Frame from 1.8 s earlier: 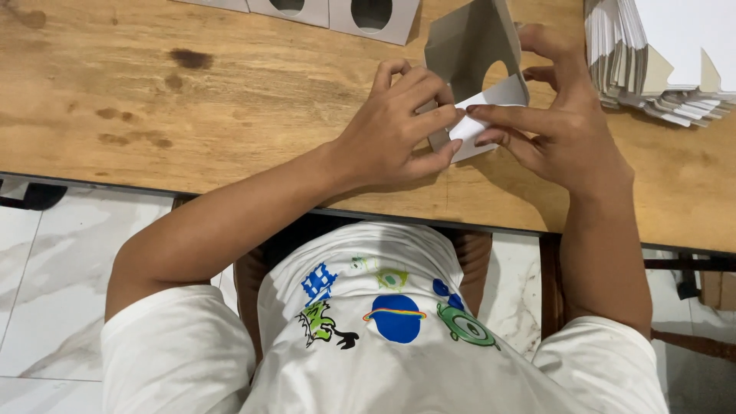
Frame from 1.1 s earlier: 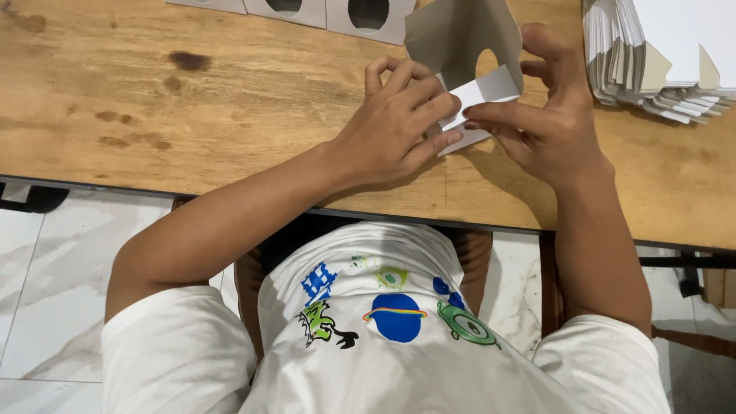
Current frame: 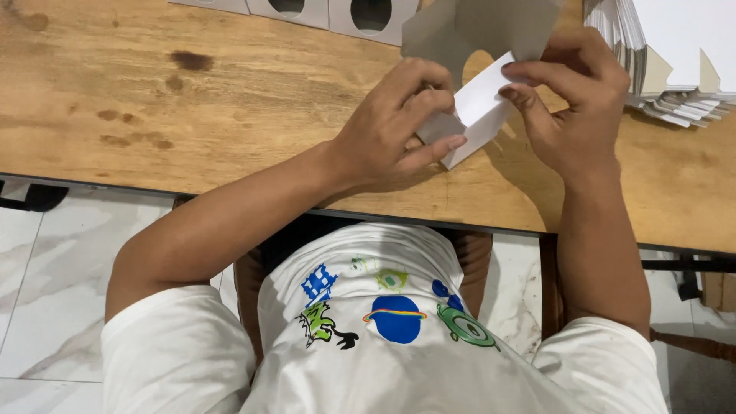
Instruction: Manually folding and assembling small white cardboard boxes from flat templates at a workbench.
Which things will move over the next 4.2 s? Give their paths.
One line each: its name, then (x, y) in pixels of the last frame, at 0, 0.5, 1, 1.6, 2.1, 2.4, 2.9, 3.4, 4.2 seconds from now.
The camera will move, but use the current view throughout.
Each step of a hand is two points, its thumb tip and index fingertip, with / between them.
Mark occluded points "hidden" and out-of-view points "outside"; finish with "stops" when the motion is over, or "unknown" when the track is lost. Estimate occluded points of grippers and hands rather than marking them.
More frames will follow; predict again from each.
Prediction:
white cardboard box with oval window: (471, 86) (461, 78) (459, 83) (456, 83) (458, 83) (458, 87) (456, 82) (462, 86) (456, 85)
left hand: (460, 132)/(446, 110) (421, 50)/(424, 29) (431, 61)/(415, 75) (415, 61)/(415, 97) (414, 71)/(414, 104) (423, 83)/(419, 114) (456, 102)/(433, 76) (451, 111)/(428, 81) (450, 111)/(425, 89)
right hand: (506, 78)/(507, 68) (516, 86)/(501, 61) (532, 67)/(510, 60) (463, 112)/(470, 82) (440, 115)/(460, 77) (462, 106)/(459, 79) (455, 100)/(455, 91) (452, 101)/(451, 103) (468, 95)/(474, 97)

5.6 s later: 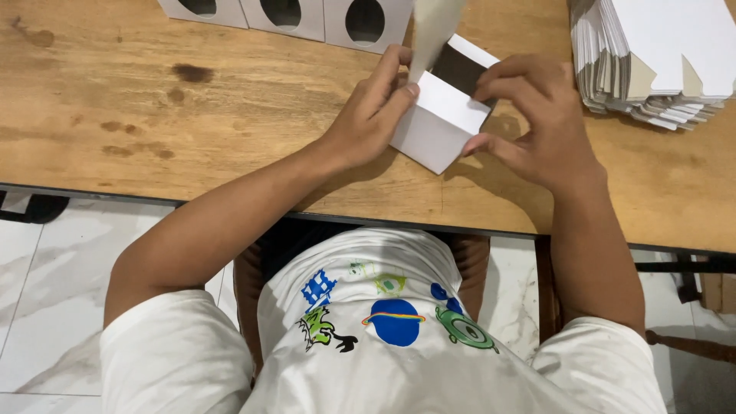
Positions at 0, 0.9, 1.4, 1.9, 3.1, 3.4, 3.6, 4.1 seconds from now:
white cardboard box with oval window: (444, 109) (445, 140) stops
left hand: (416, 82)/(425, 74) (423, 103)/(450, 95) (434, 162)/(450, 124) (425, 171)/(447, 116) (433, 178)/(464, 96) (437, 176)/(463, 105) (440, 177)/(465, 111) (436, 141)/(463, 126)
right hand: (462, 146)/(482, 99) (507, 113)/(476, 98) (478, 152)/(470, 122) (469, 169)/(463, 136) (461, 150)/(460, 137) (457, 157)/(463, 147) (460, 157)/(461, 150) (481, 169)/(456, 152)

